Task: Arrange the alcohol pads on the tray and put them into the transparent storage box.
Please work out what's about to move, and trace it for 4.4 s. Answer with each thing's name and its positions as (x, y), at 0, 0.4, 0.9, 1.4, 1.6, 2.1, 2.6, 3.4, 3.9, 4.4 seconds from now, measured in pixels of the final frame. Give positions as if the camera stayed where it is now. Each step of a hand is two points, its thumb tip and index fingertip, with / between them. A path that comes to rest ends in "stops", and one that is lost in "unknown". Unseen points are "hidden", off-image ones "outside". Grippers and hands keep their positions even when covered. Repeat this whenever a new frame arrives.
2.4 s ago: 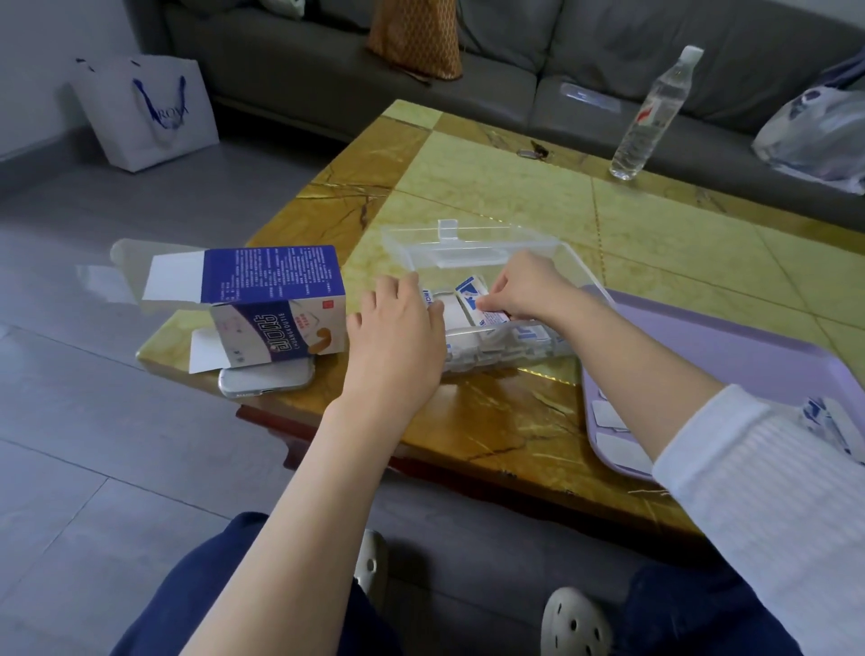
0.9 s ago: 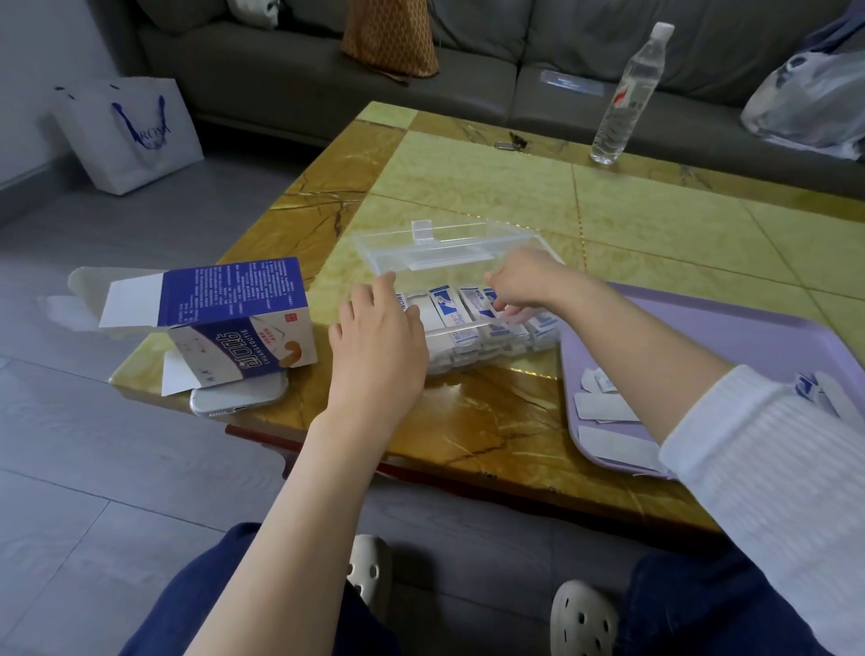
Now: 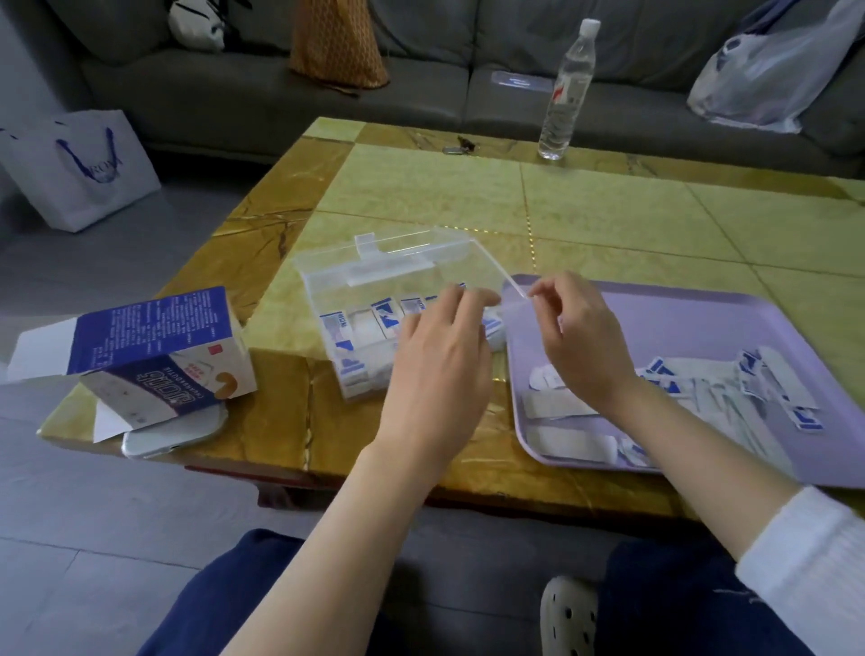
second bunch of blue-and-white alcohol pads: (557, 400) (565, 389) (570, 397) (572, 394) (581, 383) (566, 405) (558, 416) (559, 367) (548, 367) (547, 373)
left hand: (474, 328)/(492, 300) (572, 428)/(564, 357) (586, 430)/(572, 356) (585, 421)/(568, 371) (586, 421)/(564, 388) (571, 358)/(561, 343) (591, 424)/(572, 366) (555, 364)/(548, 361) (554, 372)/(549, 361) (546, 375)/(548, 357)
right hand: (542, 293)/(533, 295) (561, 409)/(555, 351) (583, 388)/(580, 367) (587, 398)/(588, 373) (598, 371)/(601, 353) (579, 395)/(575, 360) (572, 441)/(556, 387) (592, 363)/(580, 358) (588, 379)/(559, 352) (580, 385)/(554, 338)

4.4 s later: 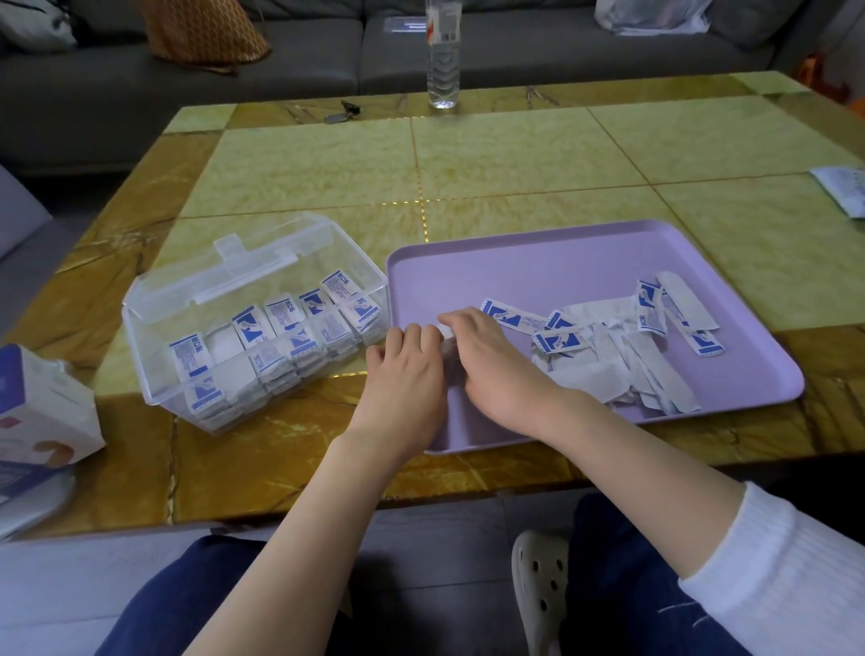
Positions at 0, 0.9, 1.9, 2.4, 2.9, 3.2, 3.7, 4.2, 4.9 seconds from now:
second bunch of blue-and-white alcohol pads: (449, 348) (442, 338) (268, 342) (292, 259) (289, 303) (290, 305) (295, 319) stops
left hand: (430, 357)/(434, 335) (411, 347)/(415, 342) (239, 316)/(233, 316) (261, 333)/(256, 314) (250, 329)/(260, 320) stops
right hand: (470, 359)/(439, 313) (465, 337)/(440, 328) (320, 362)/(294, 367) (310, 247)/(312, 246) (311, 295)/(310, 292) (302, 295)/(304, 293) (335, 340)/(325, 329) (338, 275)/(334, 306) (341, 272)/(337, 313)

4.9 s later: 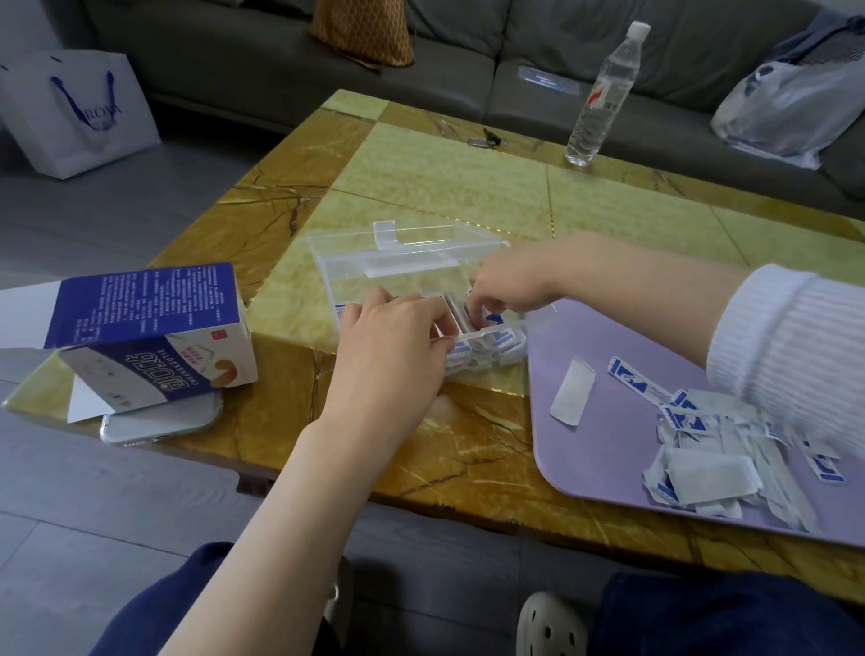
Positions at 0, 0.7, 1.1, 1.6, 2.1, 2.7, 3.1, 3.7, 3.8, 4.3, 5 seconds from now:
second bunch of blue-and-white alcohol pads: (458, 318) (460, 317) (467, 322) (472, 325) (452, 325) (448, 336) (444, 330) (445, 327) (459, 330) stops
single blue-printed alcohol pad: (639, 380) (639, 380) (639, 380) (639, 380) (639, 380) (639, 380) (639, 380) (639, 380) (639, 380) (632, 378) (621, 375)
left hand: (455, 318)/(459, 317) (454, 320)/(459, 319) (454, 321)/(458, 321) (456, 320)/(460, 322) (389, 291)/(387, 277) (364, 299)/(364, 274) (349, 300)/(340, 264) (354, 308)/(347, 276) (356, 308)/(349, 276) (429, 305)/(437, 268) (590, 414)/(557, 374)
right hand: (502, 290)/(476, 325) (500, 292)/(470, 322) (475, 302)/(464, 313) (480, 312)/(475, 315) (464, 337)/(462, 316) (433, 321)/(431, 321) (426, 295)/(419, 306) (456, 287)/(436, 291) (457, 288)/(434, 283) (500, 239)/(486, 233) (608, 395)/(631, 354)

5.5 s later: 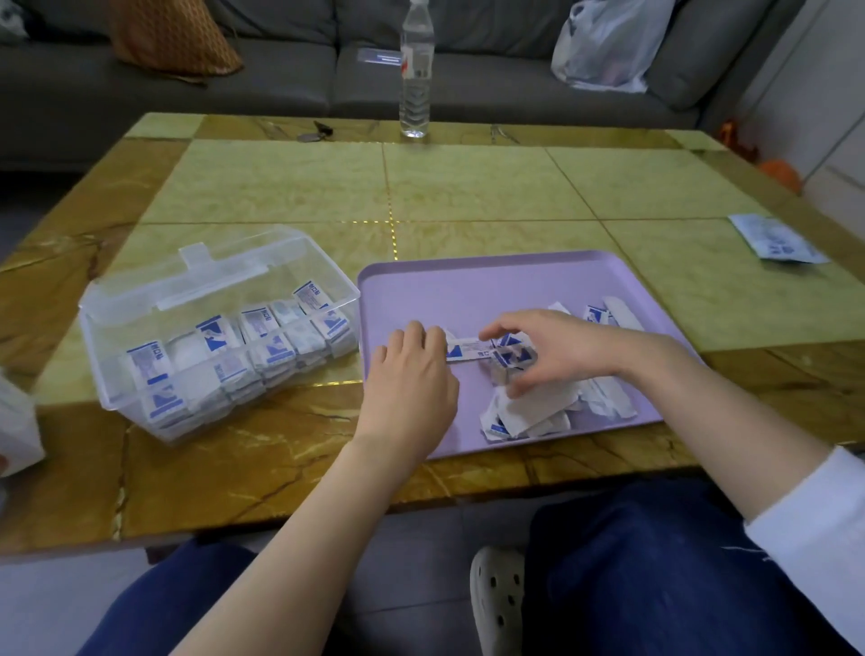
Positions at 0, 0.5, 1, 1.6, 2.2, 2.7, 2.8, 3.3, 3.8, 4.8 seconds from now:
third bunch of blue-and-white alcohol pads: (516, 360) (536, 382) (519, 389) (432, 343) (427, 341) (438, 349) (433, 360) (419, 370) (408, 343) (117, 353)
left hand: (445, 359)/(440, 347) (524, 411)/(500, 378) (501, 407)/(495, 403) (407, 345)/(404, 349) (387, 335)/(397, 337) (407, 362)/(405, 336) (402, 368)/(403, 350) (375, 413)/(388, 383) (364, 357)/(381, 348) (134, 317)/(141, 312)
right hand: (501, 391)/(477, 337) (532, 416)/(503, 373) (512, 400)/(498, 383) (437, 341)/(424, 327) (429, 321)/(417, 341) (438, 343)/(427, 336) (450, 361)/(421, 338) (440, 371)/(410, 355) (428, 336)/(412, 324) (186, 329)/(185, 330)

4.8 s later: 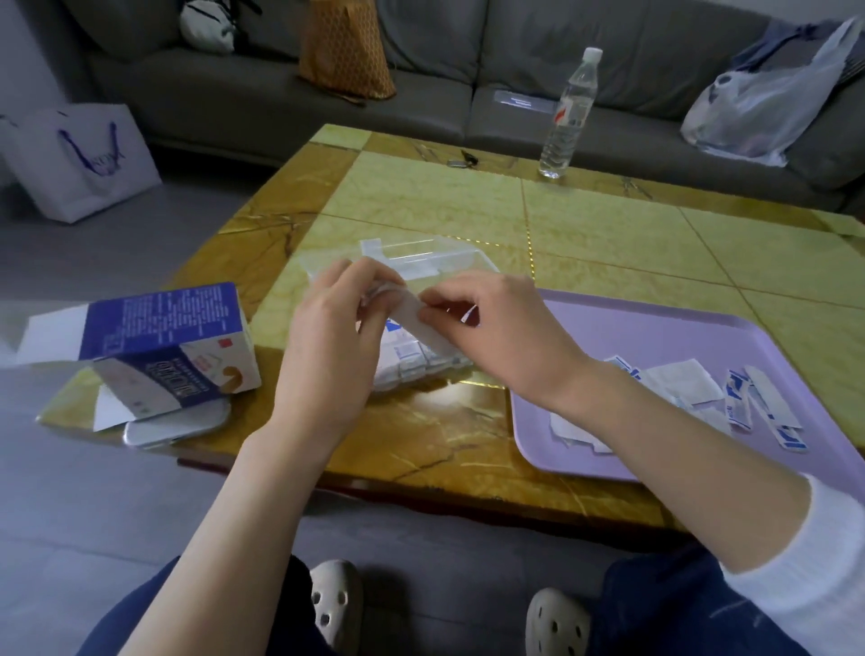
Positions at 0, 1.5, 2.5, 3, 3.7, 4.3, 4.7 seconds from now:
third bunch of blue-and-white alcohol pads: (412, 314) (371, 333) stops
left hand: (391, 289)/(401, 286) (333, 316)/(313, 292) (400, 308)/(413, 265) (563, 410)/(561, 365) (577, 393)/(550, 351) (563, 394)/(548, 337) (591, 400)/(551, 343)
right hand: (420, 307)/(413, 307) (370, 328)/(384, 327) (492, 275)/(487, 263) (577, 370)/(604, 356) (571, 413)/(561, 350) (586, 412)/(565, 352) (565, 405)/(560, 363)

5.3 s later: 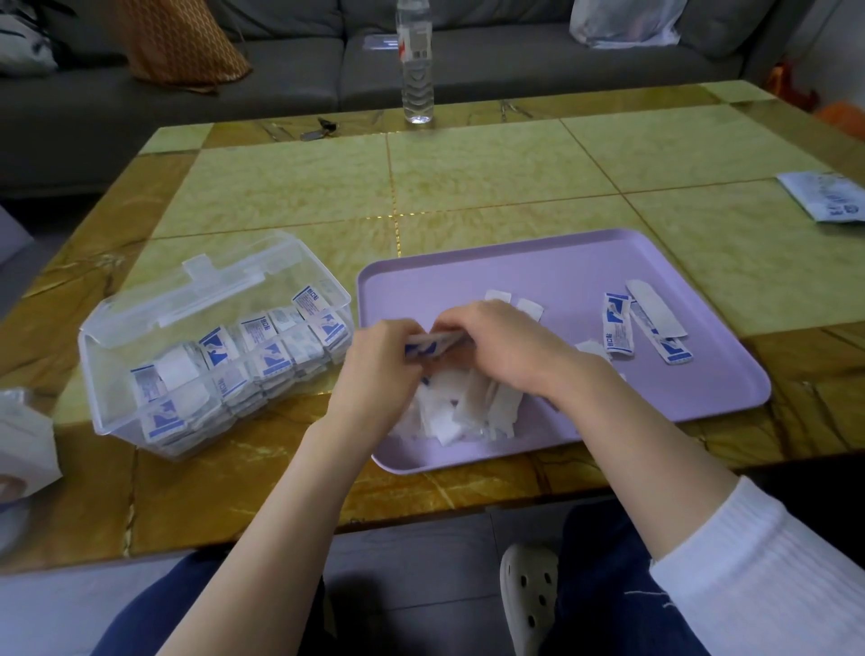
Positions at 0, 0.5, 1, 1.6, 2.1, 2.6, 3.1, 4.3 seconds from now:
left hand: (421, 362)/(428, 357) (426, 342)/(425, 304) (407, 332)/(406, 328) (407, 338)/(408, 337) (397, 334)/(405, 320) (397, 326)/(415, 321) (397, 328)/(397, 334) (396, 370)/(403, 358)
right hand: (448, 344)/(430, 339) (453, 328)/(434, 321) (450, 326)/(435, 329) (458, 326)/(437, 326) (465, 334)/(439, 322) (457, 333)/(431, 330) (449, 339)/(434, 331) (451, 361)/(420, 316)

